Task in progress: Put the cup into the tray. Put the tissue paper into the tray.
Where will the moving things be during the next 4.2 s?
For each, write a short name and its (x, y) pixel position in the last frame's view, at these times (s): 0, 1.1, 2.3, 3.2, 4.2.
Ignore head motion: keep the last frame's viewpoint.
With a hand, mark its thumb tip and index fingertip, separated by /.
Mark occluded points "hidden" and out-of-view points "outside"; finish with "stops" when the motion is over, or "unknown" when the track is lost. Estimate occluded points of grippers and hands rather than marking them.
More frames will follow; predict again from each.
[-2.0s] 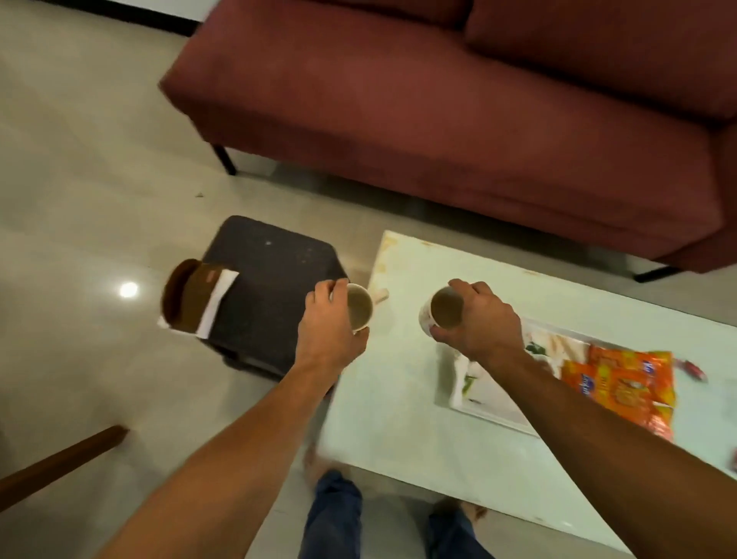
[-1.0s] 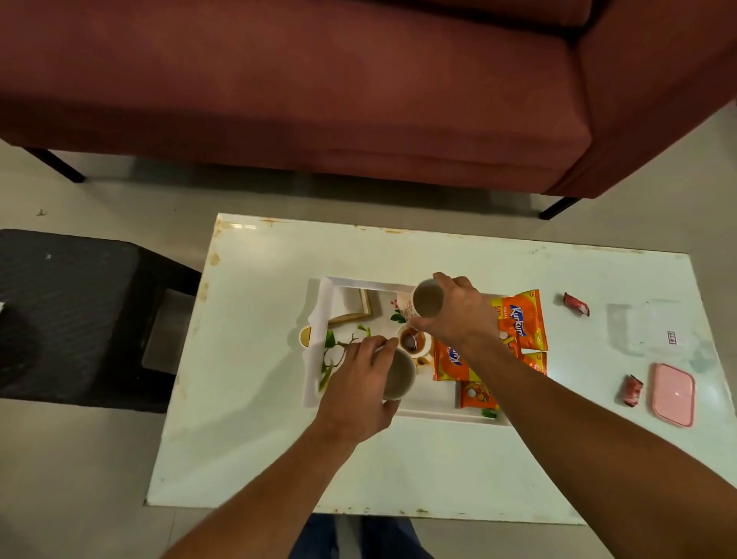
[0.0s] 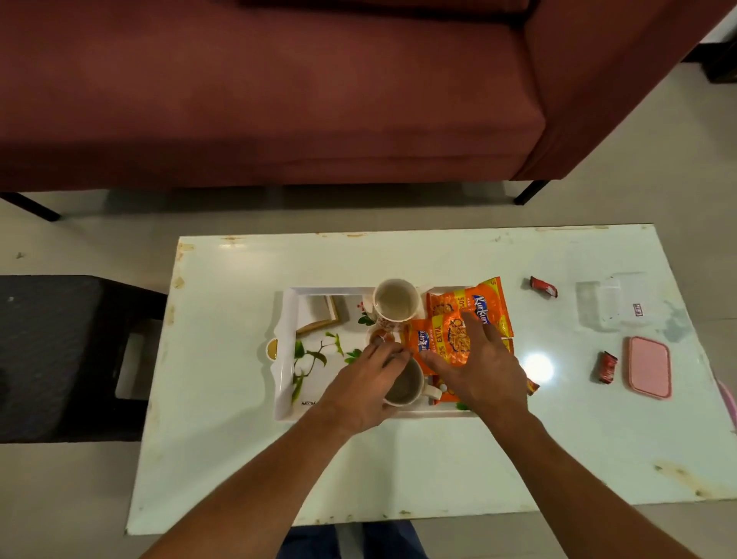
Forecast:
brown wooden napkin holder: hidden outside outside (316, 337) (302, 334)
left hand: (401, 409)/(410, 348) outside outside (289, 345)/(300, 341) (91, 335)/(99, 322)
right hand: (421, 349)/(466, 313) outside outside (322, 347)/(322, 361) (164, 341)/(171, 335)

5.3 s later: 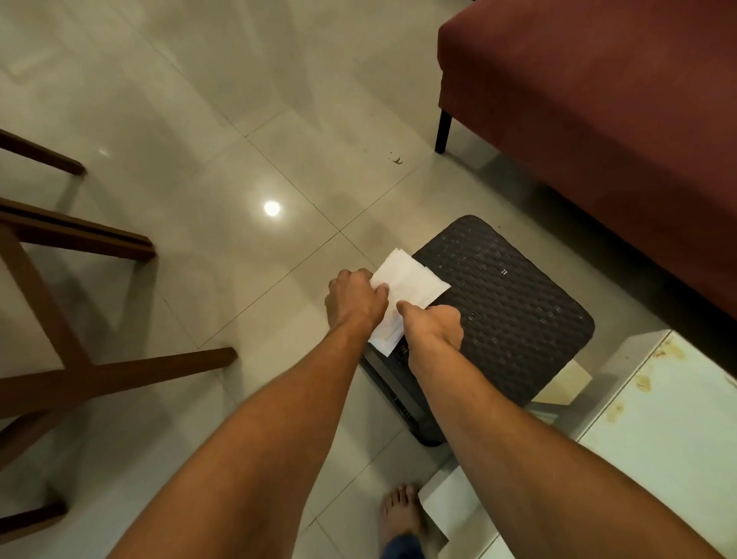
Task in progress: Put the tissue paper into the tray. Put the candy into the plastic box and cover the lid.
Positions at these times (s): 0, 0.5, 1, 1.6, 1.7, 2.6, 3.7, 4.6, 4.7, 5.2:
white tissue paper: (402, 296) (450, 301) outside outside outside hidden outside stops
left hand: (381, 282)/(367, 276) (436, 300)/(423, 295) outside outside outside outside outside outside outside outside
right hand: (399, 299)/(414, 312) (452, 311)/(457, 317) outside outside outside outside outside outside outside outside

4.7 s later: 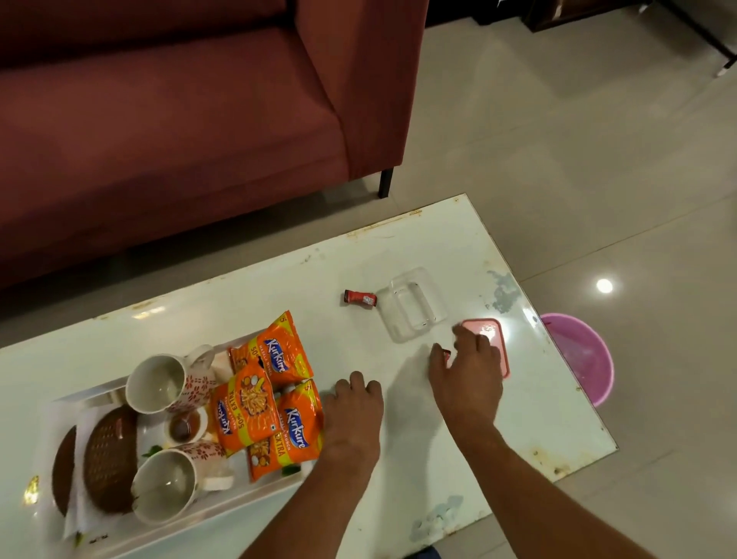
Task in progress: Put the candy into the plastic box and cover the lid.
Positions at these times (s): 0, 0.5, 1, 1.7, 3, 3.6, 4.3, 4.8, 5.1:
red wrapped candy: (446, 356) (440, 358) (464, 341) (408, 292) (408, 292) hidden hidden hidden hidden
red wrapped candy: (359, 299) (359, 299) (359, 299) (369, 307) (425, 312) hidden hidden hidden hidden
gold-brown wrapped candy: hidden (388, 401) (420, 293) (420, 296) (420, 296) hidden hidden hidden hidden
pink plastic lid: (491, 343) (491, 343) (491, 343) (491, 343) (468, 331) (418, 292) (414, 293) stops
left hand: (355, 433)/(364, 394) (384, 405)/(380, 388) (426, 291)/(407, 288) (362, 304)/(358, 298) (407, 301)/(405, 297) (399, 280)/(391, 277) (391, 276)/(386, 265) (389, 273)/(388, 269) (389, 280)/(389, 273)
right hand: (436, 346)/(452, 333) (433, 357)/(443, 372) (462, 354)/(466, 356) (440, 305)/(444, 306) (486, 325)/(480, 335) (399, 309)/(439, 289) (398, 313)/(435, 303) (396, 305)/(434, 298) (400, 307)/(440, 286)

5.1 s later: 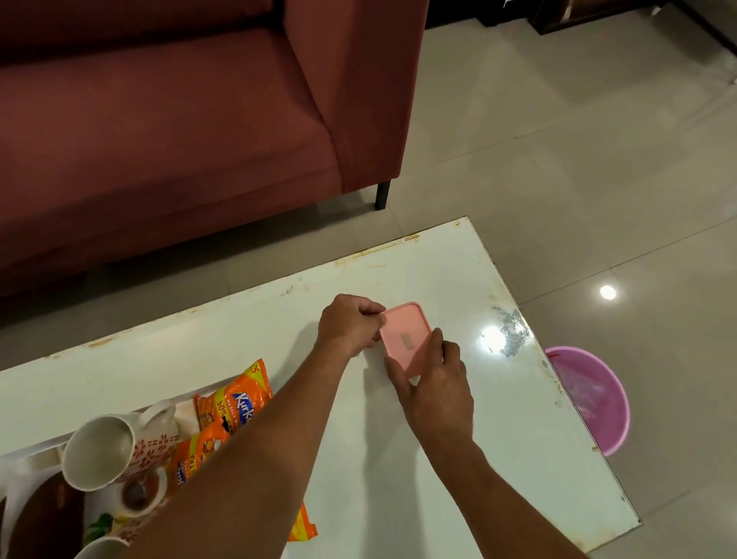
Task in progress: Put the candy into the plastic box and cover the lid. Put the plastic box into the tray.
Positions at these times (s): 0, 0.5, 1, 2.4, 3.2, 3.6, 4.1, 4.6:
clear plastic box: (404, 340) (392, 359) (332, 436) (327, 443) (327, 443) (327, 443) (327, 443) (335, 435)
pink plastic lid: (405, 337) (391, 356) (330, 434) (324, 442) (324, 442) (324, 442) (324, 442) (332, 434)
white printed serving tray: (134, 499) (134, 499) (134, 499) (148, 509) (163, 507) (158, 505) (172, 491) (176, 489)
left hand: (380, 320)/(381, 311) (369, 332)/(368, 327) (303, 404)/(306, 393) outside outside outside outside outside
right hand: (391, 356)/(438, 330) (373, 385)/(418, 365) (305, 465)/(360, 426) (275, 541)/(272, 551) (294, 523)/(288, 526) (286, 527)/(285, 531) (346, 425)/(364, 403) (357, 415)/(360, 397)

